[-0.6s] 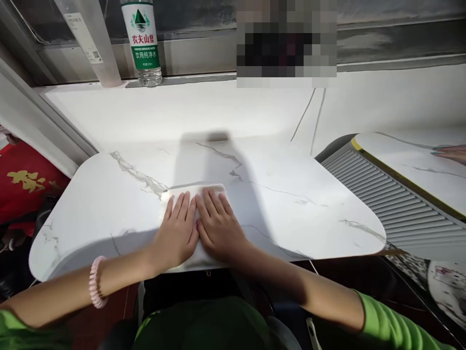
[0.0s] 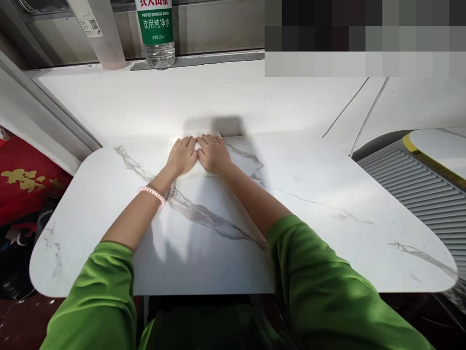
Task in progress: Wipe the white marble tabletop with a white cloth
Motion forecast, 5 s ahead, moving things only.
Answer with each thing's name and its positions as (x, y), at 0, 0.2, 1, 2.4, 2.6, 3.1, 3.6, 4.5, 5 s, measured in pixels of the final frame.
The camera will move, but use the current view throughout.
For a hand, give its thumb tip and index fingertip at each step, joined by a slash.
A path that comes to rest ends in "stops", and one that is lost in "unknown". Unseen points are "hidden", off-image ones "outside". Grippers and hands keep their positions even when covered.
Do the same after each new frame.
folded white cloth: (197, 155) (198, 153) (178, 222) (139, 234) (142, 201) (150, 157) (146, 191) (123, 171) (127, 176)
left hand: (193, 151)/(196, 140) (194, 150)/(197, 139) (176, 222)/(178, 199) (135, 235)/(141, 210) (138, 202)/(143, 183) (145, 154)/(151, 144) (141, 192)/(145, 175) (118, 173)/(124, 160) (122, 178)/(129, 163)
right hand: (201, 149)/(197, 141) (201, 147)/(197, 139) (181, 217)/(177, 196) (141, 232)/(139, 207) (143, 199)/(140, 183) (151, 152)/(149, 146) (146, 191)/(146, 175) (123, 171)/(123, 162) (127, 175)/(126, 163)

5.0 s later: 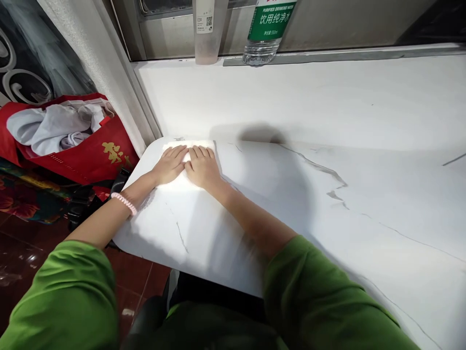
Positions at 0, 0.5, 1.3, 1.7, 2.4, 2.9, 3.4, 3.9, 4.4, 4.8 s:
folded white cloth: (186, 163) (150, 216) (180, 153) (188, 150) (225, 240) (229, 159) (233, 152) (283, 253) (284, 192) (281, 155)
left hand: (182, 164)/(189, 151) (149, 215)/(157, 192) (179, 150)/(185, 141) (185, 148)/(191, 139) (226, 237)/(230, 211) (226, 156)/(232, 146) (232, 148)/(234, 139) (286, 246)/(286, 217) (285, 188)/(285, 170) (282, 148)/(284, 138)
right hand: (189, 161)/(188, 150) (150, 214)/(157, 191) (182, 150)/(183, 142) (190, 147)/(189, 139) (231, 237)/(227, 209) (235, 155)/(229, 148) (241, 147)/(233, 140) (292, 250)/(280, 217) (294, 188)/(282, 169) (291, 148)/(281, 139)

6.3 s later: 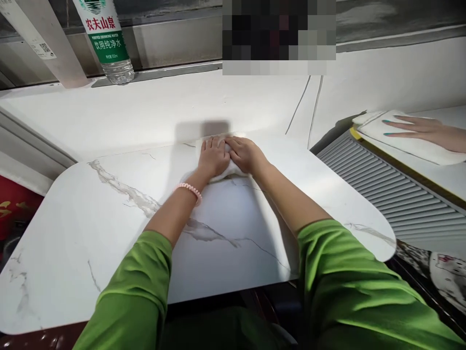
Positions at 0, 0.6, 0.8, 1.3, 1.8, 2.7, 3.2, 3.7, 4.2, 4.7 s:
folded white cloth: (226, 157) (251, 194) (305, 227) (306, 183) (261, 147) (272, 229) (238, 163) (232, 155) (231, 240) (208, 194)
left hand: (225, 152)/(223, 141) (259, 190)/(248, 171) (314, 225)/(294, 194) (311, 182)/(293, 162) (267, 139)/(258, 131) (279, 229)/(270, 201) (240, 159)/(236, 146) (233, 151)/(231, 139) (234, 236)/(230, 207) (208, 193)/(208, 173)
right hand: (230, 151)/(220, 142) (261, 189)/(248, 171) (313, 218)/(293, 193) (311, 176)/(291, 161) (268, 138)/(255, 130) (281, 224)/(268, 197) (243, 157)/(236, 146) (238, 148)/(231, 138) (238, 235)/(230, 208) (214, 190)/(207, 173)

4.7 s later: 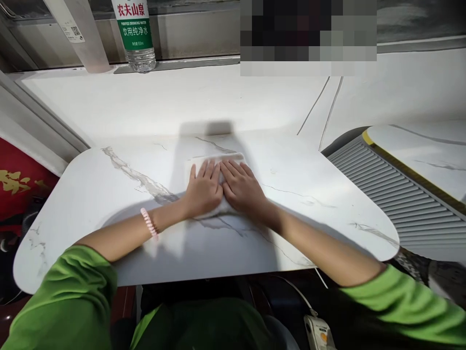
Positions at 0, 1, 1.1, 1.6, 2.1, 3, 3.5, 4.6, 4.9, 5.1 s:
folded white cloth: (218, 185) (205, 194) (202, 214) (186, 187) (180, 153) (150, 229) (146, 158) (71, 245) (92, 195) (107, 170)
left hand: (218, 184)/(219, 165) (205, 192)/(206, 171) (201, 211)/(201, 187) (184, 187)/(185, 171) (176, 151)/(179, 141) (145, 229)/(149, 205) (139, 155)/(145, 147) (59, 242)/(73, 217) (83, 190)/(94, 178) (100, 165)/(110, 157)
right hand: (224, 181)/(218, 165) (209, 191)/(207, 169) (205, 212)/(203, 187) (188, 186)/(186, 169) (182, 150)/(180, 139) (150, 228)/(147, 206) (146, 156)/(145, 148) (60, 250)/(71, 218) (85, 196)/(92, 179) (102, 170)/(108, 158)

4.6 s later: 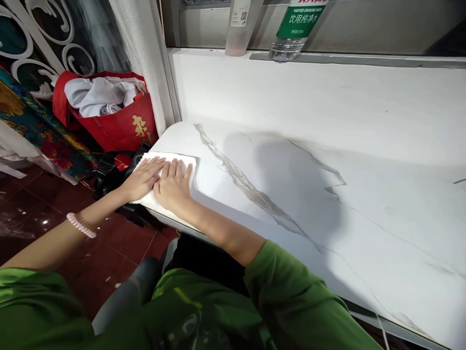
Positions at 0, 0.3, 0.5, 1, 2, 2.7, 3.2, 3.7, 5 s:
folded white cloth: (162, 181) (179, 151) (193, 136) (201, 142) (242, 144) (275, 202) (304, 188) (311, 154) (356, 163)
left hand: (157, 174)/(166, 162) (177, 145)/(183, 139) (191, 130)/(199, 126) (199, 136)/(205, 130) (240, 140)/(246, 130) (280, 199)/(283, 180) (307, 184)/(311, 167) (312, 150)/(315, 138) (367, 157)/(370, 145)
right hand: (158, 180)/(167, 161) (177, 150)/(183, 139) (192, 134)/(197, 127) (200, 140)/(204, 130) (247, 140)/(245, 131) (284, 200)/(281, 180) (319, 184)/(308, 168) (321, 151)/(313, 139) (378, 159)/(366, 146)

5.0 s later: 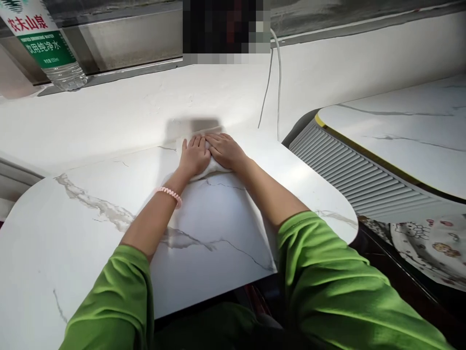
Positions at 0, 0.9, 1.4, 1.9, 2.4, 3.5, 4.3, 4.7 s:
folded white cloth: (205, 154) (295, 209) (243, 151) (235, 141) (245, 206) (206, 153) (198, 250) (176, 166)
left hand: (205, 149)/(204, 137) (304, 206)/(288, 181) (246, 149)/(239, 137) (238, 136)/(233, 126) (250, 201)/(244, 180) (205, 149)/(204, 138) (199, 248)/(197, 216) (173, 165)/(175, 153)
right hand: (211, 147)/(203, 139) (306, 202)/(284, 180) (252, 147)/(236, 136) (242, 135)/(231, 125) (253, 202)/(240, 175) (210, 147)/(202, 137) (201, 246)/(189, 214) (179, 162)/(173, 153)

